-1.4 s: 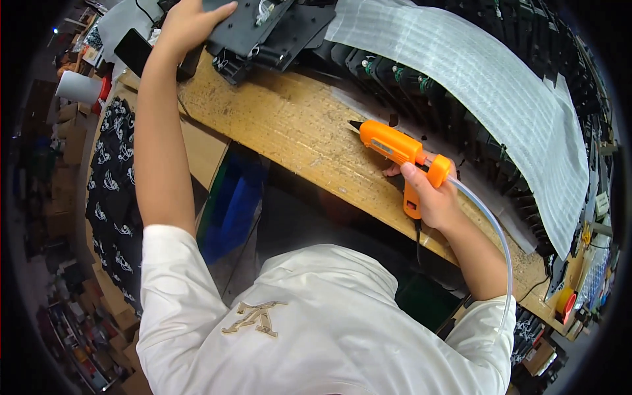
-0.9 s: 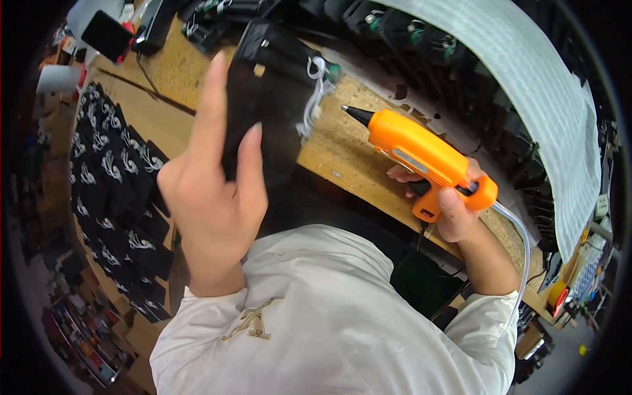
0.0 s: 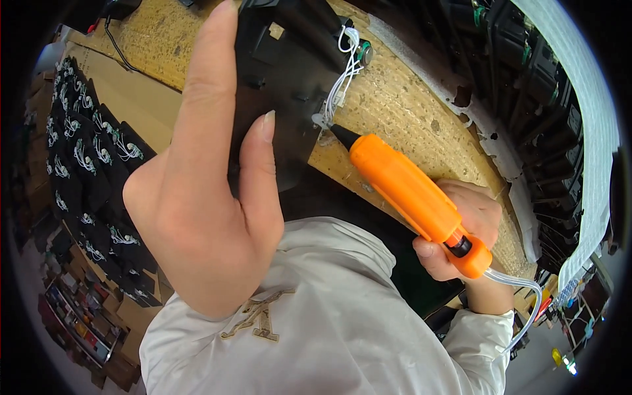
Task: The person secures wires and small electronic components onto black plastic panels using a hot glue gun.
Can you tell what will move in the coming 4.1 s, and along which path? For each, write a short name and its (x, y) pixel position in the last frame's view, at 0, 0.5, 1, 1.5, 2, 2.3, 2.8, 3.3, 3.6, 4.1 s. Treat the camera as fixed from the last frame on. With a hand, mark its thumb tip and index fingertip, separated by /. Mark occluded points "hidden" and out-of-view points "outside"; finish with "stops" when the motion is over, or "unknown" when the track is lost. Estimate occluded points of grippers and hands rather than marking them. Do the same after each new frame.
orange hot glue gun: (407, 193) (403, 195) (473, 172) (449, 187) (450, 178) (452, 174) (445, 164) (442, 167) (453, 170) (479, 158)
black plastic panel with white wires: (286, 89) (281, 79) (297, 136) (296, 130) (297, 129) (296, 128) (294, 127) (291, 128) (297, 141) (328, 143)
left hand: (260, 113)/(274, 2) (235, 117)/(227, 23) (262, 165)/(253, 75) (253, 165)/(243, 72) (250, 169)/(240, 76) (260, 162)/(245, 71) (249, 152)/(237, 66) (252, 148)/(239, 73) (258, 160)/(250, 74) (289, 173)/(284, 79)
right hand: (398, 239)/(417, 212) (394, 240)/(414, 216) (495, 223)/(454, 181) (453, 247)/(443, 206) (450, 239)/(441, 202) (453, 236)/(444, 195) (457, 221)/(442, 185) (443, 233)/(440, 189) (462, 234)/(436, 196) (492, 193)/(462, 158)

